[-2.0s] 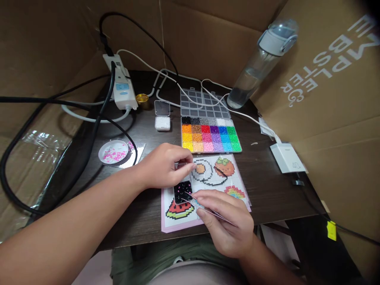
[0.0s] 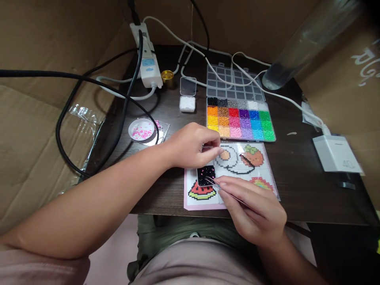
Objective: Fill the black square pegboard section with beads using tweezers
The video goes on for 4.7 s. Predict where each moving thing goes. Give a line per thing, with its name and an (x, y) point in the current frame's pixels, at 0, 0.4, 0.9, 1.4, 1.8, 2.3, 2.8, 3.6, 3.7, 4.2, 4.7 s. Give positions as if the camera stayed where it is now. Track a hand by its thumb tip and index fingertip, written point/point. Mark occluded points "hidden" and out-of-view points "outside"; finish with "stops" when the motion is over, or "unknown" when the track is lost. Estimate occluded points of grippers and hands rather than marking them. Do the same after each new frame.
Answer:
pink metal tweezers: (235, 196) (242, 193) (240, 192) (238, 193) (238, 199) hidden hidden hidden (205, 205) (204, 206) hidden
right hand: (225, 195)/(219, 189) (228, 189)/(225, 183) (224, 188)/(221, 181) (223, 188)/(219, 183) (226, 197)/(221, 191) (220, 210)/(205, 211) (218, 211)/(203, 212) (219, 214)/(203, 214) (219, 213)/(203, 214) (218, 217)/(204, 217) (214, 219)/(203, 216)

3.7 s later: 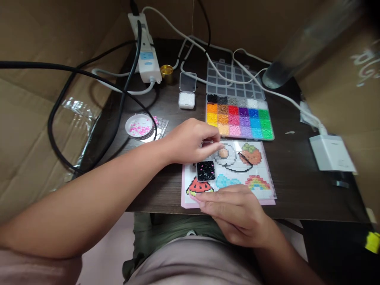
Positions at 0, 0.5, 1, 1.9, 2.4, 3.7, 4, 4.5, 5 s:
pink metal tweezers: (202, 203) (201, 204) hidden hidden hidden hidden hidden (222, 206) (246, 194)
right hand: (216, 211)/(201, 212) (215, 215)/(201, 215) (211, 217)/(200, 213) (209, 214)/(198, 210) (211, 211)/(198, 210) (217, 206)/(200, 206) (217, 206)/(200, 206) (228, 207)/(219, 208) (230, 189)/(228, 184)

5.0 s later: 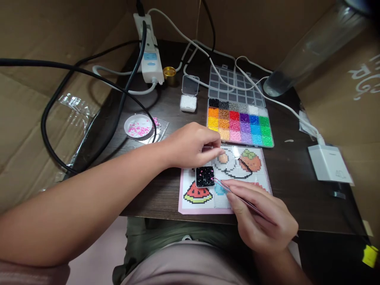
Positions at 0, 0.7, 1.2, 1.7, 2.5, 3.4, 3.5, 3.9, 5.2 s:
pink metal tweezers: (246, 203) (238, 198) (238, 199) (256, 198) (262, 183) (262, 183) (265, 185) (239, 201) (238, 200)
right hand: (230, 196)/(228, 191) (225, 195)/(221, 190) (226, 195)/(221, 192) (243, 194)/(243, 189) (246, 177)/(244, 172) (246, 178)/(243, 174) (248, 180)/(248, 175) (231, 200)/(228, 193) (225, 195)/(219, 191)

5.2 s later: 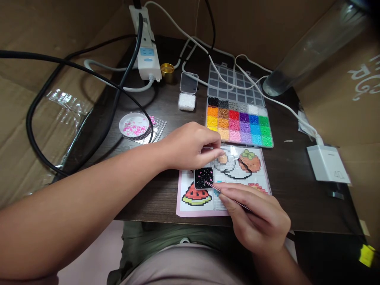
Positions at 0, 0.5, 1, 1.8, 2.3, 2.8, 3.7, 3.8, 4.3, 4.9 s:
pink metal tweezers: (239, 203) (274, 192) (263, 184) (263, 185) (246, 207) (239, 206) (242, 205) (242, 205) (243, 205) (272, 197)
right hand: (225, 198)/(219, 194) (251, 185)/(252, 180) (247, 178)/(245, 172) (246, 178)/(244, 172) (233, 201)/(232, 197) (227, 201)/(223, 198) (228, 200)/(224, 196) (227, 199)/(223, 196) (227, 199)/(223, 197) (250, 189)/(251, 184)

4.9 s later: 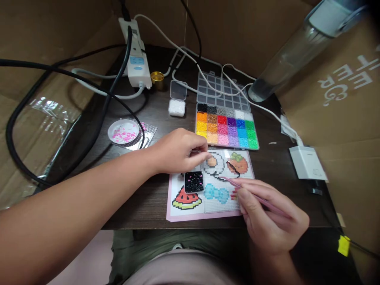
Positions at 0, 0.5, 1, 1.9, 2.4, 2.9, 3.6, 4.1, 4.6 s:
pink metal tweezers: (256, 198) (249, 186) (248, 186) (226, 209) (224, 207) (222, 208) (224, 207) stops
right hand: (237, 191)/(237, 187) (235, 181)/(233, 176) (234, 180)/(231, 176) (217, 205)/(213, 202) (215, 204)/(209, 201) (212, 205)/(206, 202) (215, 203)/(208, 200) stops

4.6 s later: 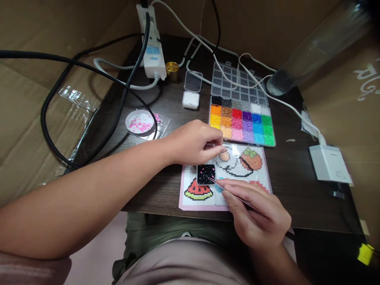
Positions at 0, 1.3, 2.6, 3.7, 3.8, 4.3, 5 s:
pink metal tweezers: (239, 198) (273, 182) (265, 181) (264, 182) (264, 183) (241, 199) (238, 200)
right hand: (228, 194)/(223, 190) (255, 174)/(257, 167) (248, 175)/(247, 168) (248, 176)/(244, 174) (248, 176)/(246, 173) (229, 195)/(225, 191) (226, 195)/(222, 191)

